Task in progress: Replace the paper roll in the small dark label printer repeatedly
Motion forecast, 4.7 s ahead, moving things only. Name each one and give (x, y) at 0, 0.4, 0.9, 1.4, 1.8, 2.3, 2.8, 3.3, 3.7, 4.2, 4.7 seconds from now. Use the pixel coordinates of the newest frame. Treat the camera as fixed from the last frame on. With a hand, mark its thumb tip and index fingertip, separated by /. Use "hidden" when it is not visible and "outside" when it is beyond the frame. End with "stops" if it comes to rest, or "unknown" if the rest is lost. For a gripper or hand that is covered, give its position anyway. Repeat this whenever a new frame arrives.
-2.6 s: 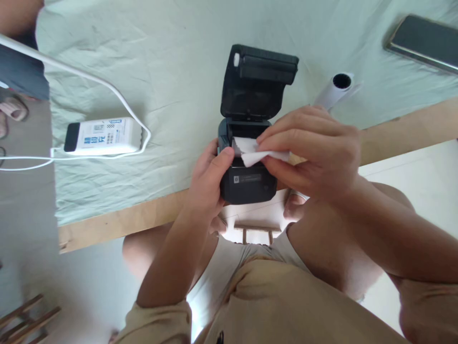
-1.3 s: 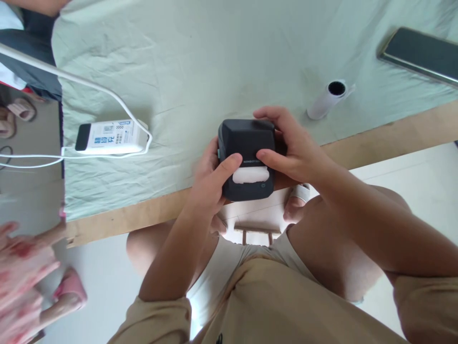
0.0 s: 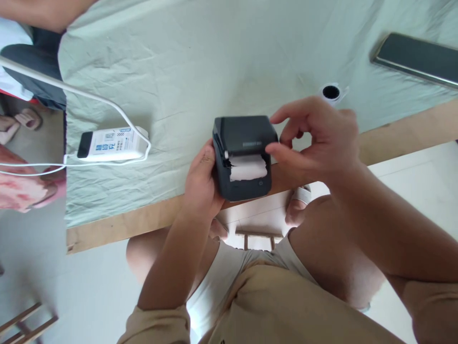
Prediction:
white paper roll with narrow core: (248, 168) (246, 155) (287, 117) (290, 120) (282, 123) stops
white paper roll with wide black core: (330, 95) (330, 95) (330, 95) (330, 95) (330, 95) (319, 101) (310, 109) (309, 111) (332, 88) (248, 147) (249, 158)
left hand: (213, 139)/(228, 143) (211, 140)/(226, 145) (209, 137)/(231, 144) (209, 138)/(231, 143) (206, 139)/(233, 143) (206, 135)/(232, 141) (205, 139)/(231, 143) (209, 133)/(232, 142) (232, 143)/(236, 143) (239, 145)/(239, 145) (254, 166)/(233, 138)
right hand: (258, 145)/(266, 128) (253, 140)/(252, 141) (290, 117)/(291, 93) (270, 136)/(276, 121) (328, 103)/(334, 72) (311, 118)/(318, 87) (305, 124)/(301, 94) (304, 125)/(296, 92) (317, 111)/(330, 55) (261, 141)/(252, 152) (271, 152)/(263, 148)

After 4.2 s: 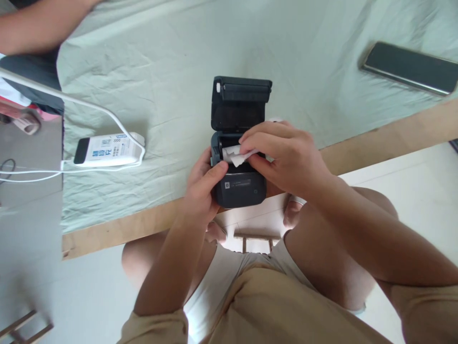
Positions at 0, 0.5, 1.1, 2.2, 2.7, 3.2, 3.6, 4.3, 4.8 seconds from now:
white paper roll with wide black core: (240, 154) (241, 164) (245, 186) (236, 182) (243, 160) (372, 67) (314, 103) stops
left hand: (230, 152)/(232, 152) (245, 172)/(226, 144) (239, 168)/(229, 146) (204, 145)/(223, 153) (205, 144)/(226, 153) stops
right hand: (253, 147)/(245, 158) (260, 159)/(253, 156) (255, 167)/(284, 170) (253, 178)/(280, 165) (258, 143)/(258, 147) (336, 82)/(304, 84) (300, 119)/(310, 95) (275, 142)/(264, 121) (271, 137)/(273, 117)

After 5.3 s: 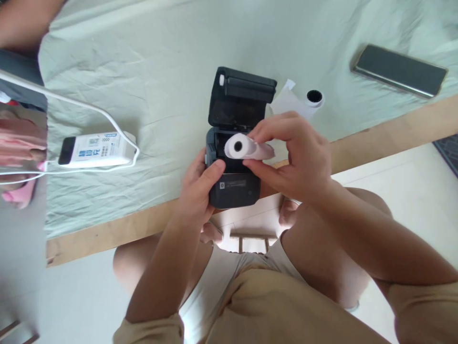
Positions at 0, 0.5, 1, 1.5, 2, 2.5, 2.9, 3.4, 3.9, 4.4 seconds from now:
small dark label printer: (233, 168) (233, 170) (235, 170) (235, 171) (234, 166) (233, 168) (234, 168) (232, 165) (226, 134) (226, 134)
white paper roll with narrow core: (248, 148) (232, 155) (237, 148) (241, 153) (240, 143) (240, 150) (243, 146) (274, 139) (249, 189) (230, 165)
left hand: (224, 155)/(228, 149) (226, 154)/(227, 155) (229, 158)/(229, 148) (232, 158)/(232, 154) (226, 153)/(227, 149) (230, 153)/(226, 151) (229, 156)/(226, 152) (224, 150)/(224, 149) (256, 220)/(249, 152) (248, 186)/(221, 136)
right hand: (249, 154)/(252, 148) (240, 156)/(239, 162) (249, 149)/(238, 135) (251, 159)/(239, 151) (237, 150)/(233, 144) (236, 155)/(235, 148) (245, 155)/(245, 144) (266, 153)/(270, 135) (245, 192)/(260, 195) (246, 167)/(244, 171)

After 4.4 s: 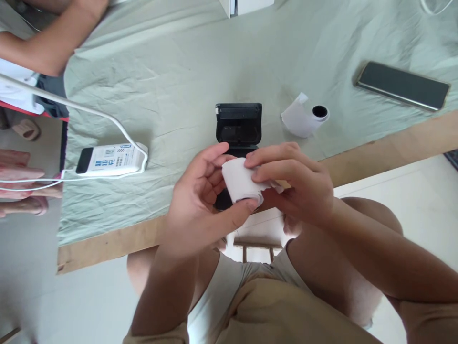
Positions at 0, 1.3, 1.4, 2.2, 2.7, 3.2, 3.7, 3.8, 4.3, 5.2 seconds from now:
small dark label printer: (237, 155) (237, 155) (237, 155) (238, 178) (236, 179) (237, 179) (238, 177) (237, 176) (240, 180) (232, 176)
white paper roll with narrow core: (243, 182) (258, 183) (250, 188) (233, 162) (233, 177) (238, 176) (240, 190) (240, 190) (243, 203) (236, 193)
left hand: (258, 200)/(232, 152) (264, 213)/(262, 169) (254, 199)/(250, 174) (214, 161)/(217, 168) (221, 173)/(226, 180) (233, 188)/(227, 176) (226, 165)/(225, 176) (230, 166)/(229, 170) (231, 178)/(229, 160) (204, 158)/(218, 166)
right hand: (255, 181)/(254, 186) (252, 189)/(272, 195) (254, 186)/(263, 195) (246, 159)/(243, 164) (244, 193)/(245, 199) (267, 145)/(266, 118) (247, 162)/(247, 144) (247, 167)/(245, 144) (253, 184)/(249, 154) (246, 184)/(243, 149)

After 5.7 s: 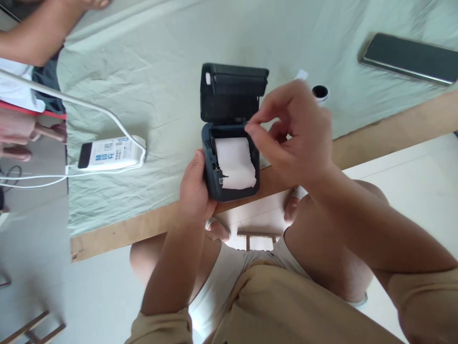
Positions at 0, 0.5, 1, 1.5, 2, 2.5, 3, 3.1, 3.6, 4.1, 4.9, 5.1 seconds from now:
white paper roll with narrow core: (234, 156) (241, 155) (269, 126) (273, 125) stops
white paper roll with wide black core: (318, 95) (318, 95) (318, 95) (306, 101) (300, 106) (301, 110) (250, 126) (238, 134) (233, 151) (232, 160) (239, 183) (238, 183)
left hand: (204, 144)/(219, 150) (212, 152)/(220, 157) (201, 143)/(221, 148) (204, 147)/(217, 150) (209, 146)/(222, 152) (204, 144)/(220, 149) (201, 145)/(223, 147) (202, 148)/(220, 146) (206, 150)/(219, 150) (241, 172)/(218, 145) (230, 153)/(230, 149) (230, 154)/(226, 149)
right hand: (246, 125)/(248, 128) (248, 154)/(232, 135) (260, 141)/(257, 122) (295, 117)/(301, 90) (294, 122)/(294, 94) (291, 128)/(289, 95) (258, 141)/(244, 130) (253, 139)/(241, 139) (249, 145)/(243, 158) (255, 171)/(251, 169) (249, 164)/(279, 168) (247, 166)/(278, 167)

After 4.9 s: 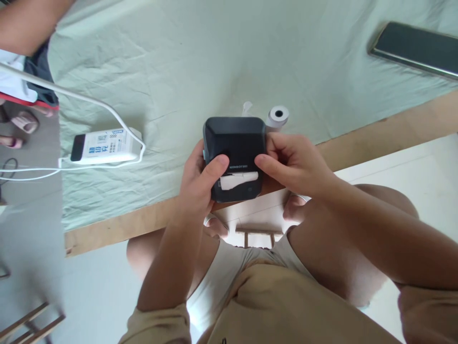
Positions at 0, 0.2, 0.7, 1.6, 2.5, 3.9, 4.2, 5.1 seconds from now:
white paper roll with wide black core: (238, 180) (238, 179) (236, 176) (233, 153) (333, 89) (318, 95) (318, 95) hidden
left hand: (229, 147)/(229, 144) (229, 148)/(226, 143) (198, 138)/(217, 146) (201, 142)/(218, 144) (209, 143)/(217, 144) (207, 144)/(218, 142) (208, 142)/(220, 141) (212, 144)/(222, 140)
right hand: (250, 159)/(281, 164) (247, 162)/(280, 163) (255, 161)/(273, 149) (245, 142)/(245, 149) (305, 100)/(312, 95) (272, 138)/(256, 111) (271, 135)/(256, 111) (272, 136)/(279, 86)

